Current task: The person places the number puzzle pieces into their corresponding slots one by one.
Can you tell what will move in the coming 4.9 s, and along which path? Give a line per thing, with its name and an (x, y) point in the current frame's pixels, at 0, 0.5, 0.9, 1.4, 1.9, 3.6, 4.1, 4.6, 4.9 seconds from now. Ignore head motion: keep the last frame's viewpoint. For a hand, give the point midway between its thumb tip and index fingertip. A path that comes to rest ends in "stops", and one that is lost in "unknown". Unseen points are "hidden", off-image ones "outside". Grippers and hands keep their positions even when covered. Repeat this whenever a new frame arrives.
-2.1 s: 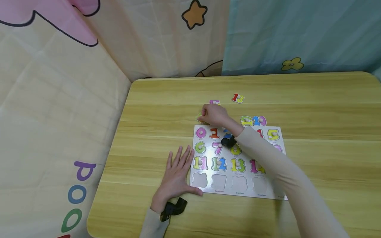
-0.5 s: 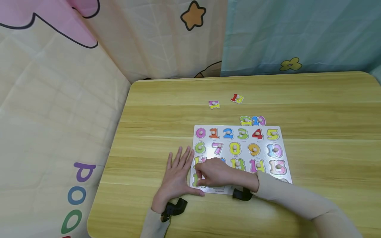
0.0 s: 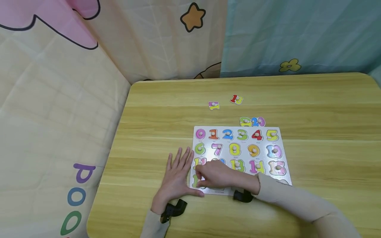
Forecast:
yellow and pink number 17 piece: (214, 106) (214, 106) (213, 106) (213, 106) (217, 123) (217, 181) stops
right hand: (198, 185) (205, 131) (212, 104) (213, 106) (218, 123) (218, 184) (217, 185) (227, 125) (237, 99)

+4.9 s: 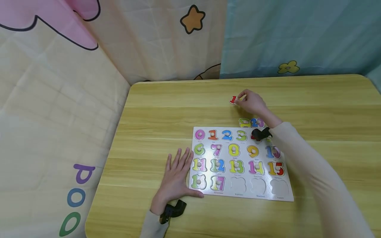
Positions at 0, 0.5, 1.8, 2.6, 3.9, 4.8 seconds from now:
red and yellow number 18 piece: (236, 100) (235, 102) (237, 171) (237, 183) stops
right hand: (237, 101) (237, 101) (239, 172) (239, 186) (239, 187) (244, 122)

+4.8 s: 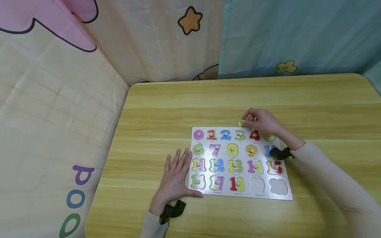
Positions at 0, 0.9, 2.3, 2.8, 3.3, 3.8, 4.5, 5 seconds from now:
yellow and green number 19 piece: (243, 122) (242, 120) (257, 183) stops
right hand: (243, 122) (243, 120) (260, 186) (257, 186) (257, 187) (258, 188) (261, 121) (257, 122)

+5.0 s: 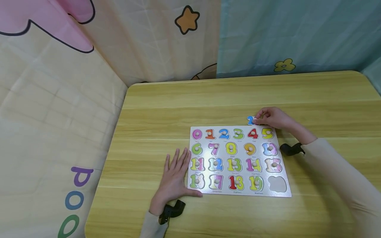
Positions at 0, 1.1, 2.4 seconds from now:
blue and pink number 20 piece: (254, 120) (279, 149) (276, 183)
right hand: (256, 120) (281, 150) (279, 187)

